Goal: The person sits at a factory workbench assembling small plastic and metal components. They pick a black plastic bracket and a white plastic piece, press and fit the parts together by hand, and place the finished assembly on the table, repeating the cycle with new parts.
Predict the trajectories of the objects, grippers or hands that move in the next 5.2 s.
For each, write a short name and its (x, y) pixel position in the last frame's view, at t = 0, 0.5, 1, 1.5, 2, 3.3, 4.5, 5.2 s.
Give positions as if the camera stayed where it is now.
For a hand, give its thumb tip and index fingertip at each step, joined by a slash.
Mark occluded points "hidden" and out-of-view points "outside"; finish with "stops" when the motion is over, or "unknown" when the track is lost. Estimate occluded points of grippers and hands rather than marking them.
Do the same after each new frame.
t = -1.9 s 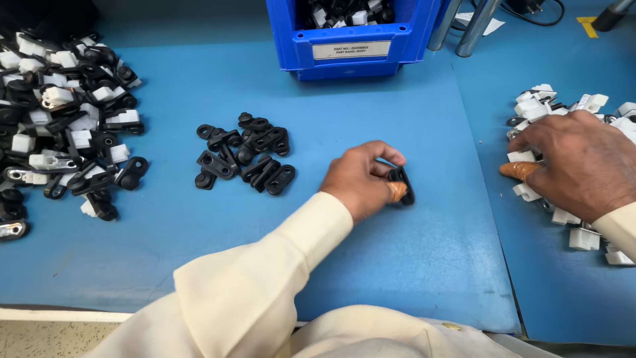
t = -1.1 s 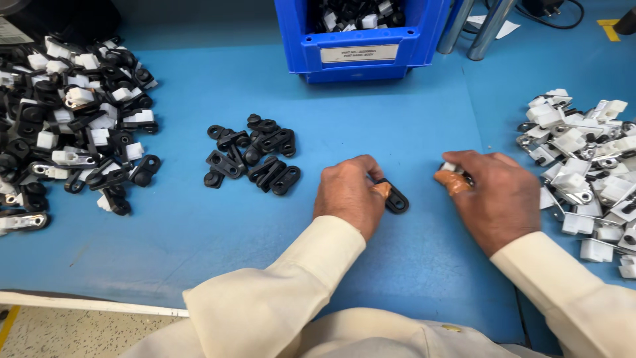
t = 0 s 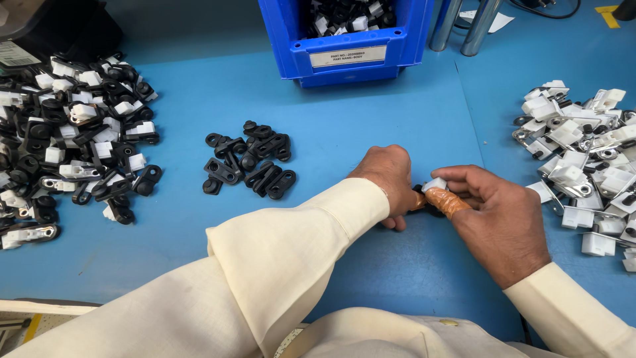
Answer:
black plastic bracket: (422, 199) (419, 196) (421, 205) (420, 195) (425, 195) (421, 195) (389, 201) (379, 202)
white plastic piece with metal plate: (434, 186) (430, 185) (427, 194) (423, 183) (426, 184) (429, 185) (378, 190) (371, 195)
left hand: (414, 200)/(403, 196) (405, 193)/(405, 204) (398, 191)/(402, 204) (418, 212)/(410, 209) (414, 207)/(415, 206) (427, 199)/(419, 209) (383, 208)/(386, 209) (377, 207)/(377, 215)
right hand: (440, 201)/(437, 175) (432, 194)/(431, 171) (429, 203)/(421, 186) (424, 192)/(423, 170) (437, 185)/(427, 170) (432, 184)/(430, 188) (397, 185)/(396, 199) (396, 217)/(388, 197)

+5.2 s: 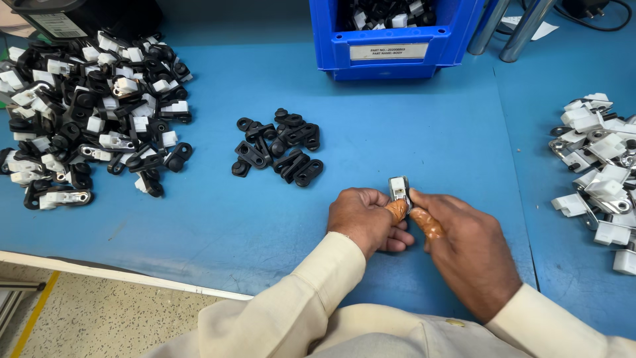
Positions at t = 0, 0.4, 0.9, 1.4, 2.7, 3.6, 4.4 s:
black plastic bracket: (407, 199) (411, 196) (414, 194) (416, 193) (443, 198) (444, 182) (433, 188)
white plastic piece with metal plate: (399, 191) (410, 188) (410, 186) (417, 185) (450, 200) (448, 181) (437, 182)
left hand: (404, 204)/(403, 212) (410, 204)/(415, 208) (409, 206)/(414, 207) (413, 212)/(420, 208) (437, 211)/(439, 192) (433, 200)/(428, 189) (439, 207)/(419, 174)
right hand: (425, 214)/(417, 194) (430, 204)/(423, 205) (441, 197)/(430, 206) (443, 190)/(434, 209) (467, 190)/(460, 201) (482, 185)/(462, 184) (457, 170)/(449, 180)

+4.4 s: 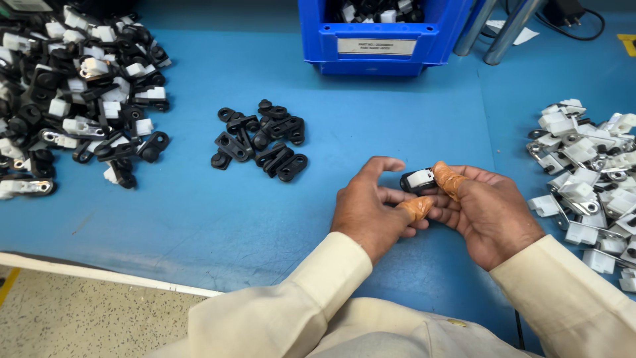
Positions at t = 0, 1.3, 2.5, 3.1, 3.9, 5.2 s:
black plastic bracket: (228, 115) (215, 84) (413, 217) (442, 212) (430, 206) (444, 204)
white plastic piece with metal plate: (579, 196) (579, 196) (472, 192) (458, 196) (444, 206) (450, 191)
left hand: (424, 204)/(405, 171) (220, 97)/(207, 83) (409, 210)/(404, 201) (433, 205)/(423, 202) (426, 197)/(424, 208) (429, 195)/(433, 194)
right hand: (441, 168)/(433, 178) (466, 219)/(462, 201) (470, 208)/(478, 184) (457, 207)/(468, 189) (459, 223)/(449, 194) (460, 194)/(449, 178)

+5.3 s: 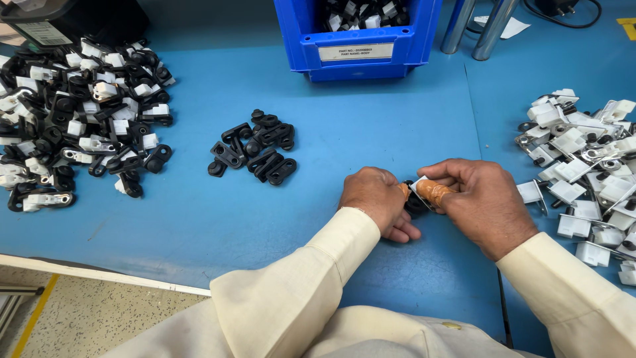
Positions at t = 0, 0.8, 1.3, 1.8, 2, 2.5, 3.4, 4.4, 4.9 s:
black plastic bracket: (414, 201) (412, 193) (403, 197) (408, 198) (406, 196) (397, 190) (390, 183) (387, 192) (398, 200)
white plastic piece with metal plate: (419, 188) (420, 193) (406, 194) (396, 185) (395, 188) (387, 184) (385, 177) (383, 186) (399, 200)
left hand: (394, 191)/(400, 186) (410, 200)/(408, 205) (405, 202)/(396, 207) (398, 201)/(396, 202) (399, 199)/(395, 205) (391, 200)/(390, 202) (389, 200)/(384, 195) (386, 204)/(389, 201) (387, 200)/(395, 188)
right hand: (435, 193)/(420, 174) (416, 182)/(421, 189) (405, 174)/(415, 185) (414, 186)/(414, 195) (426, 197)/(413, 190) (409, 193)/(403, 200) (409, 186)/(406, 198) (411, 190)/(407, 203) (422, 193)/(416, 203)

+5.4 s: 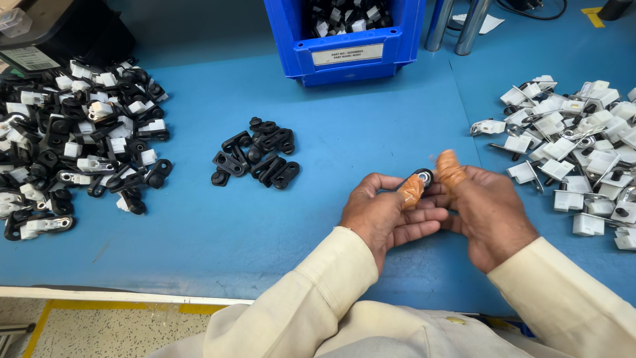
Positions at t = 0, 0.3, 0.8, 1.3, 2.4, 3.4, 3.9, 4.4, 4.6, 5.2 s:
black plastic bracket: (416, 180) (409, 176) (406, 173) (392, 170) hidden hidden hidden hidden hidden hidden
white plastic piece with metal plate: (419, 180) (414, 175) (409, 172) (397, 170) hidden hidden hidden hidden hidden hidden
black plastic bracket: (237, 141) (237, 141) (237, 141) (237, 141) (234, 136) (356, 175) (359, 189) (371, 195) (371, 195) (384, 192)
white plastic piece with metal plate: (488, 127) (488, 127) (488, 127) (488, 127) (488, 127) (419, 150) (400, 141) (394, 145) (397, 144) (407, 156)
left hand: (417, 183)/(408, 185) (408, 192)/(405, 181) (398, 192)/(399, 179) (392, 175)/(385, 172) (219, 132)/(211, 128) (341, 177)/(341, 153) (354, 188)/(344, 175) (366, 184)/(351, 182) (359, 189)/(350, 181) (372, 183)/(361, 182)
right hand: (445, 161)/(434, 181) (435, 163)/(430, 172) (430, 178)/(420, 179) (415, 173)/(406, 177) (364, 136)/(361, 136) (402, 156)/(409, 133) (383, 153)/(388, 123) (391, 150)/(390, 128) (390, 151)/(398, 129) (402, 165)/(406, 150)

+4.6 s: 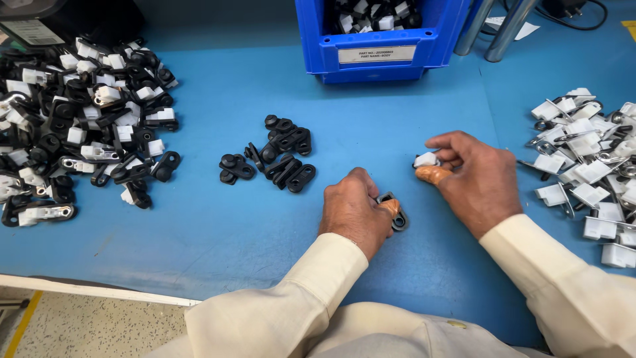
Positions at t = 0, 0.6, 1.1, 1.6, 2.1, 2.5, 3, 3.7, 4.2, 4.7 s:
black plastic bracket: (394, 212) (409, 212) (432, 215) (427, 213) (431, 218) (429, 206) (429, 214) (435, 207) (429, 205) (419, 207)
white plastic piece with metal plate: (426, 160) (437, 175) (440, 194) (433, 197) (431, 192) (429, 186) (429, 186) (436, 199) (429, 202) (412, 193)
left hand: (385, 208)/(376, 198) (401, 203)/(389, 201) (419, 209)/(408, 205) (413, 200)/(415, 209) (416, 196)/(411, 196) (416, 209)/(410, 207) (414, 197)/(417, 205) (429, 212)/(423, 216) (432, 207)/(428, 218) (410, 208)/(414, 208)
right hand: (420, 169)/(430, 147) (434, 186)/(439, 170) (440, 206)/(445, 190) (445, 212)/(441, 193) (431, 206)/(430, 181) (445, 195)/(429, 176) (432, 195)/(429, 179) (431, 190)/(442, 202) (427, 190)/(439, 198) (436, 187)/(434, 205)

